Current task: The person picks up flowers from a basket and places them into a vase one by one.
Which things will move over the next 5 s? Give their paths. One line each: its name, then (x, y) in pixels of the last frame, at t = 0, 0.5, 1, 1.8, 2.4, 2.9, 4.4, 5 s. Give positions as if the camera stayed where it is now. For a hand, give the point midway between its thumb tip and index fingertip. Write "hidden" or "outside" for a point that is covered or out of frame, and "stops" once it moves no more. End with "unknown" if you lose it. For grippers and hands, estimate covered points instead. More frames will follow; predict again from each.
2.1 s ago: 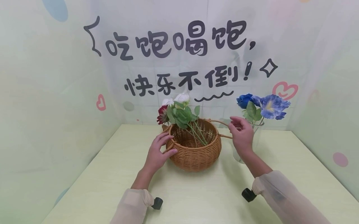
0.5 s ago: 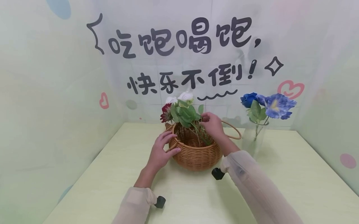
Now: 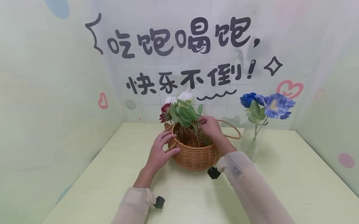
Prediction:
pale pink rose with broad leaves: (190, 112) (190, 112) (191, 109) (202, 97) (214, 91) (228, 81) (276, 62) (286, 58)
right hand: (193, 124) (193, 127) (196, 125) (199, 118) (205, 113) (213, 105) (255, 88) (265, 83)

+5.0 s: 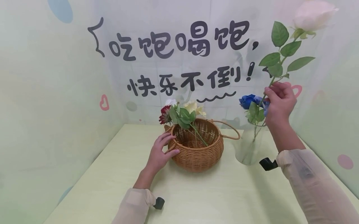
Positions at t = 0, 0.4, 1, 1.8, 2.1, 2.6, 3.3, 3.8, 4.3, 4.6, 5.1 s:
pale pink rose with broad leaves: (283, 60) (278, 67) (268, 80) (262, 92) (261, 94) (258, 97) (250, 102) (248, 102) (248, 103) (249, 105) (253, 107)
right hand: (263, 84) (261, 89) (256, 102) (252, 111) (252, 113) (253, 115) (251, 117) (251, 117) (250, 117) (251, 119) (249, 122)

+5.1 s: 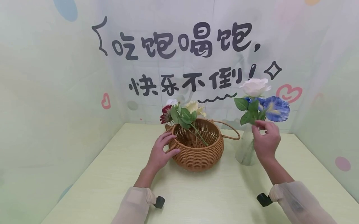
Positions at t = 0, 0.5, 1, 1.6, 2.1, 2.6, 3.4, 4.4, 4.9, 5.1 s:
white rose with narrow leaves: (185, 116) (185, 116) (185, 116) (185, 116) (185, 116) (185, 116) (185, 115) (194, 106) (202, 100) (202, 99)
right hand: (250, 123) (238, 126) (222, 128) (205, 124) (197, 121) (192, 124) (190, 132) (194, 124) (197, 120) (198, 119)

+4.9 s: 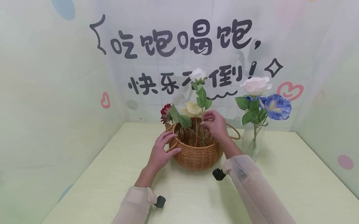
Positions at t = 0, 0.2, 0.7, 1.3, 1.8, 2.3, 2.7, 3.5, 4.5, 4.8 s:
white rose with narrow leaves: (201, 98) (202, 97) (207, 94) (216, 91) (221, 88) (229, 84) (235, 84) (272, 77) (303, 66) (308, 65)
right hand: (197, 119) (198, 118) (200, 116) (204, 114) (208, 111) (214, 108) (219, 110) (247, 103) (276, 92) (281, 90)

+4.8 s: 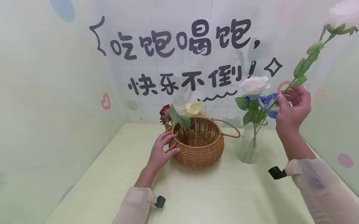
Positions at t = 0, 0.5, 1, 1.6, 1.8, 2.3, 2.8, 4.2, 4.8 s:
white rose with narrow leaves: (306, 64) (309, 65) (312, 68) (305, 80) (304, 86) (300, 90) (293, 92) (287, 104) (286, 104)
right hand: (280, 90) (281, 91) (282, 93) (274, 104) (272, 107) (271, 111) (266, 115) (262, 119) (260, 118)

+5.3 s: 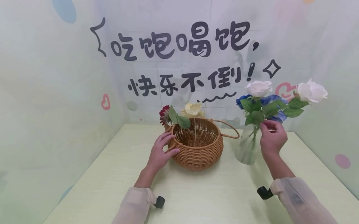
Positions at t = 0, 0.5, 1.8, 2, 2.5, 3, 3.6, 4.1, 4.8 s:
right hand: (257, 121) (257, 125) (230, 126) (222, 125) (210, 121) (201, 116) (193, 117) (191, 122) (190, 124)

